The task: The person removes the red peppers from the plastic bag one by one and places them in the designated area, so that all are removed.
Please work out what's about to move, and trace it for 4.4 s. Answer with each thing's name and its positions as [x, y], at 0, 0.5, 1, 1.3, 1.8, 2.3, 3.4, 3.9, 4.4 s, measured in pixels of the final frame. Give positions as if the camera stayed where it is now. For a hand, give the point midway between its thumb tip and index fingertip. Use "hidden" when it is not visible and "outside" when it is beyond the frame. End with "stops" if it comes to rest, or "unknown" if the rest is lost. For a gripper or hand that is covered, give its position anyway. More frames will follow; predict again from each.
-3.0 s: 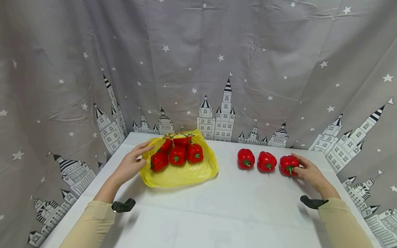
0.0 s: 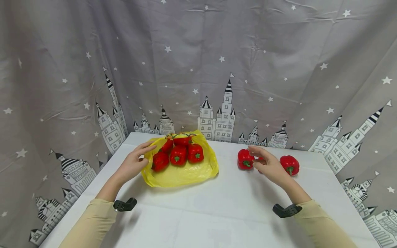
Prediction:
red bell pepper: [195, 154] [195, 154] [195, 154] [195, 154] [195, 154] [196, 154] [195, 161] stops
right hand: [242, 155] [219, 159] [204, 159] [197, 157] [189, 156] [193, 151] [192, 156] [191, 160] [188, 159]

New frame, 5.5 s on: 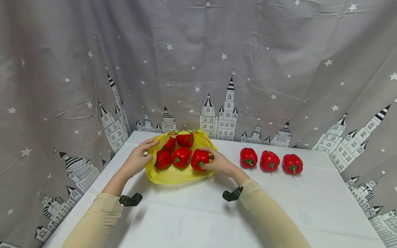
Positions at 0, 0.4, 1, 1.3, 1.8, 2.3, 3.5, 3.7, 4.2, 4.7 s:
red bell pepper: [200, 160] [205, 158] [223, 155] [236, 155] [264, 156] [292, 158] [318, 169] stops
right hand: [192, 157] [198, 156] [216, 153] [231, 153] [258, 154] [286, 152] [309, 163] [309, 165] [311, 163] [316, 165]

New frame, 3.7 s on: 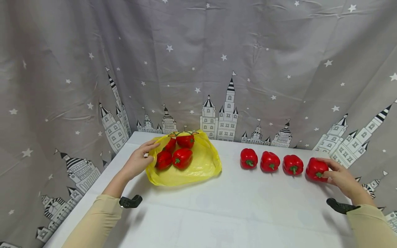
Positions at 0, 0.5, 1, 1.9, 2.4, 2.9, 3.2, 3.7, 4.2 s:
right hand: [309, 165] [311, 164] [316, 165] [333, 160] [316, 149] [284, 147] [263, 150] [233, 158] [215, 160]

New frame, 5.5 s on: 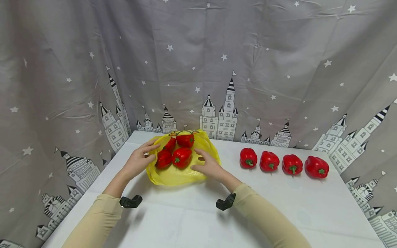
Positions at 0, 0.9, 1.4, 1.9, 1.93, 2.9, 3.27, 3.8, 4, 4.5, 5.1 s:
red bell pepper: [182, 158] [182, 157] [182, 157] [181, 160] [181, 160] [181, 160] [184, 160] [191, 161] [193, 162] [202, 164] [218, 167]
yellow plastic bag: [187, 169] [185, 171] [185, 171] [185, 173] [185, 173] [184, 173] [182, 172] [180, 165] [181, 164] [182, 162] [183, 161]
right hand: [185, 157] [178, 152] [175, 153] [175, 155] [175, 155] [174, 155] [177, 155] [184, 157] [187, 159] [196, 161] [212, 164]

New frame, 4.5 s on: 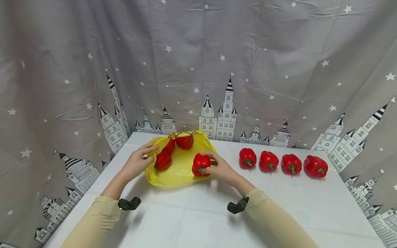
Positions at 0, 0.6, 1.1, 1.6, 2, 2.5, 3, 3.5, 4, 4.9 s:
red bell pepper: [201, 165] [217, 167] [231, 172] [242, 179] [246, 180] [247, 180] stops
right hand: [195, 162] [211, 165] [226, 170] [236, 177] [240, 177] [240, 177] [241, 177] [242, 177] [251, 173] [197, 161]

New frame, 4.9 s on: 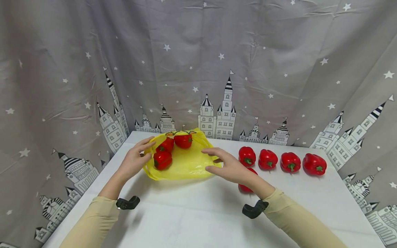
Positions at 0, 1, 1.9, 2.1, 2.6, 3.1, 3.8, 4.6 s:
red bell pepper: [163, 161] [163, 161] [161, 159] [162, 159] [172, 162] [185, 164] stops
yellow plastic bag: [182, 158] [181, 169] [191, 157] [190, 157] [183, 173] [174, 161] stops
right hand: [197, 160] [163, 153] [156, 156] [156, 157] [167, 159] [179, 160] stops

